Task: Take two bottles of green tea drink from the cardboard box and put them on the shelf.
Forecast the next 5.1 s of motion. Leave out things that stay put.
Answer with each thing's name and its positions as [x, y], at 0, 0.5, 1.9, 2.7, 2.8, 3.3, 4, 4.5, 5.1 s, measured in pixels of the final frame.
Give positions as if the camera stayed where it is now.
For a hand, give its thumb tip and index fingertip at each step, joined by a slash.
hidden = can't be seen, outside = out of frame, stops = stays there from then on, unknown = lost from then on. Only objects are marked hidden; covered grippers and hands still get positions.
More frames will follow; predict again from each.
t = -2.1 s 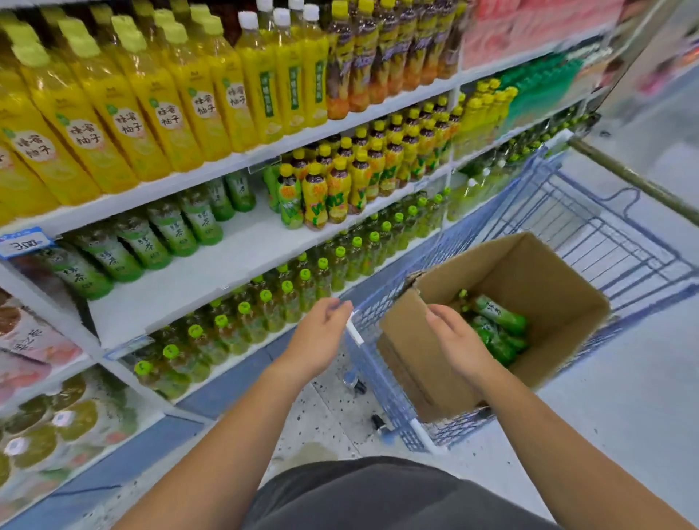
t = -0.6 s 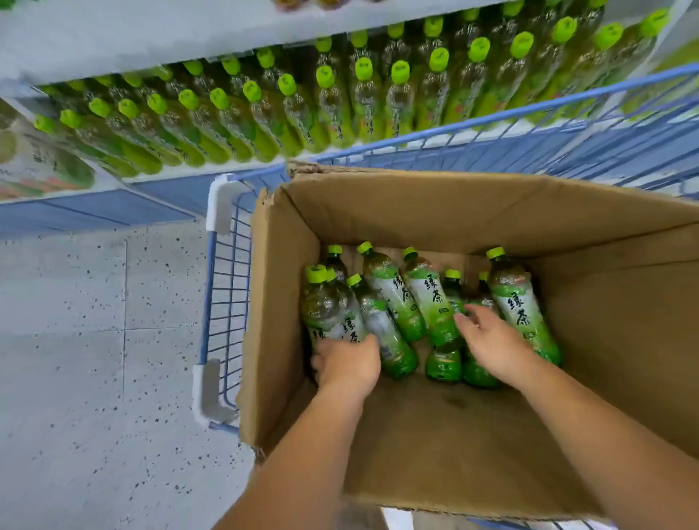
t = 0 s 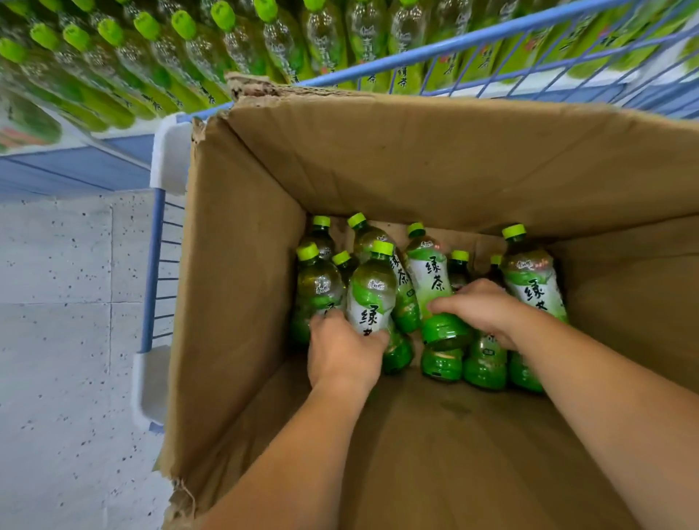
green tea bottle: [371, 303] [369, 317] hidden outside outside outside outside outside outside
green tea bottle: [433, 284] [442, 330] hidden outside outside outside outside outside outside
left hand: [388, 332]/[356, 325] [402, 324]/[381, 317] outside outside outside outside outside outside outside
right hand: [423, 308]/[443, 308] [433, 357]/[421, 349] outside outside outside outside outside outside outside

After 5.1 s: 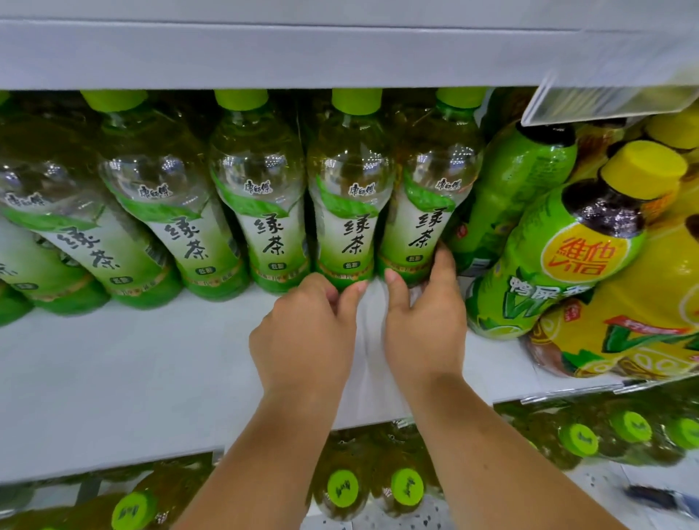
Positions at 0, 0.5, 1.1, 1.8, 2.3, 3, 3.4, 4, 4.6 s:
green tea bottle: [351, 197] [349, 197] [348, 214] stops
green tea bottle: [429, 195] [427, 195] [430, 196] [421, 213] stops
left hand: [362, 274]/[329, 304] [359, 274]/[336, 304] [351, 298]/[340, 292] outside/[266, 513] unknown
right hand: [393, 268]/[433, 238] [394, 267]/[433, 238] [388, 263]/[420, 238] outside/[430, 502] unknown

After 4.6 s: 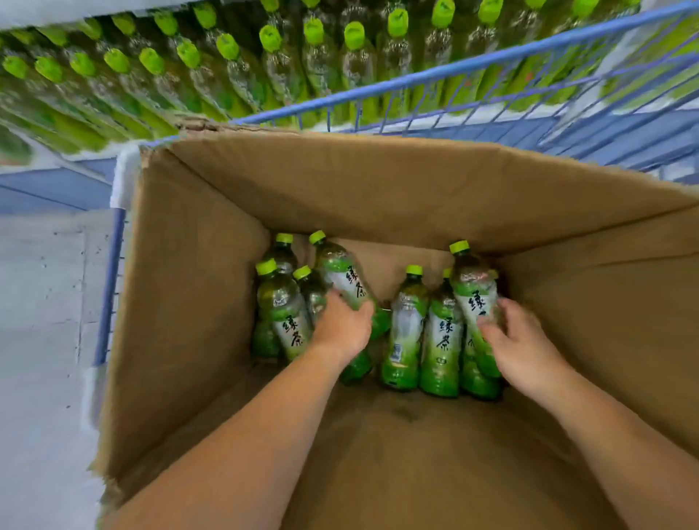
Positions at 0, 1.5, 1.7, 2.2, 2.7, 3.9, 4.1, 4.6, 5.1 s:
green tea bottle: [345, 279] [356, 289] [355, 288] [359, 280] [336, 329] hidden hidden hidden outside
green tea bottle: [478, 304] [477, 305] [477, 306] [475, 317] [488, 344] hidden hidden outside outside
left hand: [368, 298]/[340, 293] [366, 267]/[342, 274] [368, 264]/[333, 271] [375, 283]/[336, 255] [366, 301]/[344, 276] unknown
right hand: [473, 313]/[487, 300] [464, 324]/[487, 304] [465, 325]/[486, 304] [459, 329]/[471, 318] [456, 364]/[483, 349] unknown

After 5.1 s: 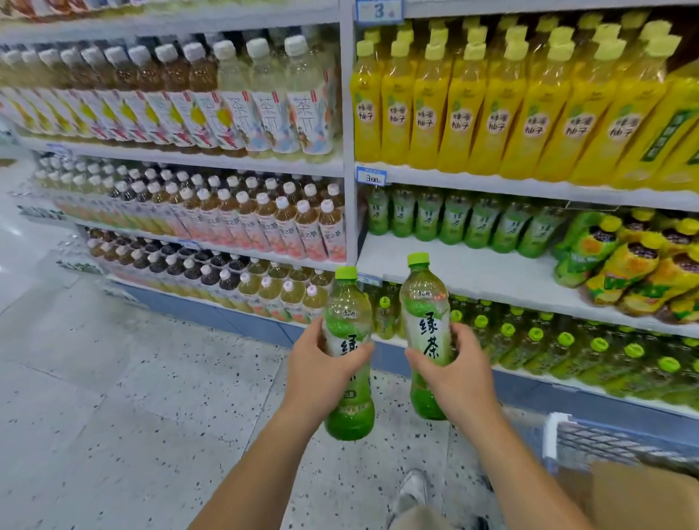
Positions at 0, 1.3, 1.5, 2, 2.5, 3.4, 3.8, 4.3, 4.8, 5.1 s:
green tea bottle: [348, 352] [373, 222] [373, 223] [377, 220] [374, 215] stops
green tea bottle: [428, 335] [411, 229] [412, 233] [412, 230] [407, 219] [407, 217] [405, 216] [403, 222] stops
left hand: [373, 342]/[355, 319] [385, 233]/[371, 212] [385, 238]/[369, 213] [384, 248]/[368, 236] [381, 243]/[358, 229] [382, 250]/[361, 232] [381, 248]/[370, 244] [377, 249]/[374, 252] [370, 280]/[368, 279] [369, 305]/[371, 303]
right hand: [406, 348]/[431, 324] [395, 245]/[409, 224] [394, 251]/[409, 229] [399, 257]/[409, 242] [393, 246]/[404, 232] [392, 248]/[406, 234] [392, 248]/[408, 235] [397, 252]/[407, 247] [399, 288]/[408, 287] [403, 327]/[415, 327]

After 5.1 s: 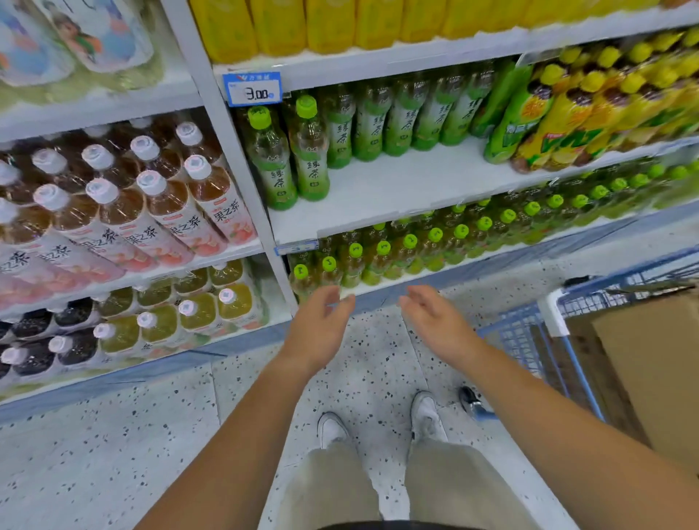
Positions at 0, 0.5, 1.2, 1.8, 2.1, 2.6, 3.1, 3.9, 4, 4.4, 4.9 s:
green tea bottle: hidden hidden hidden [648, 355] [648, 355] [648, 355] [648, 355] [658, 367] [664, 365] [693, 367] outside
green tea bottle: hidden hidden [658, 368] [658, 368] [658, 368] [658, 368] [666, 369] [672, 367] [678, 365] outside outside
left hand: [352, 294]/[342, 285] [511, 374]/[474, 345] outside outside outside [667, 371]/[644, 376] [647, 376]/[654, 382] [667, 373]/[628, 376] [672, 375]/[630, 372] [696, 388]/[674, 382] outside
right hand: [406, 297]/[408, 286] [618, 395]/[599, 364] outside outside outside outside/[687, 364] [677, 375]/[685, 371] [681, 373]/[685, 374] [688, 374]/[685, 372] outside outside

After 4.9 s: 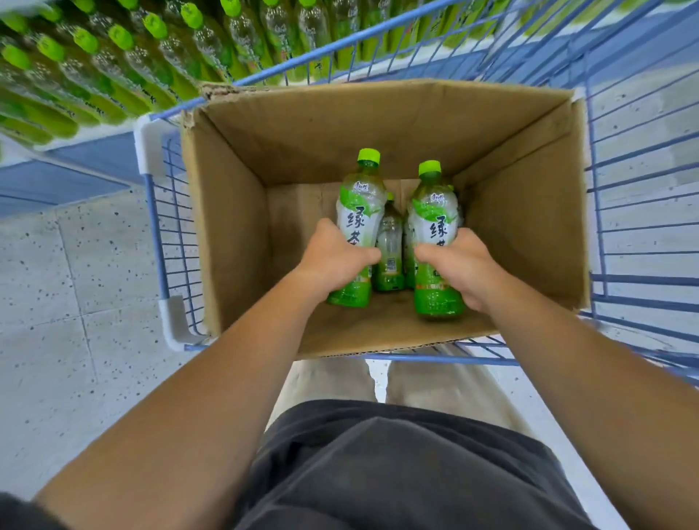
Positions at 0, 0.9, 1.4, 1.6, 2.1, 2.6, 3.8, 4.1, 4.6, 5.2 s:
green tea bottle: [358, 227] [75, 255] outside outside outside outside outside outside outside outside
green tea bottle: [435, 238] [353, 209] outside outside outside outside outside outside outside outside
left hand: [376, 254]/[344, 235] [143, 262]/[107, 229] outside outside outside outside outside outside outside outside
right hand: [409, 254]/[422, 244] [285, 280]/[332, 214] outside outside outside outside outside outside outside outside

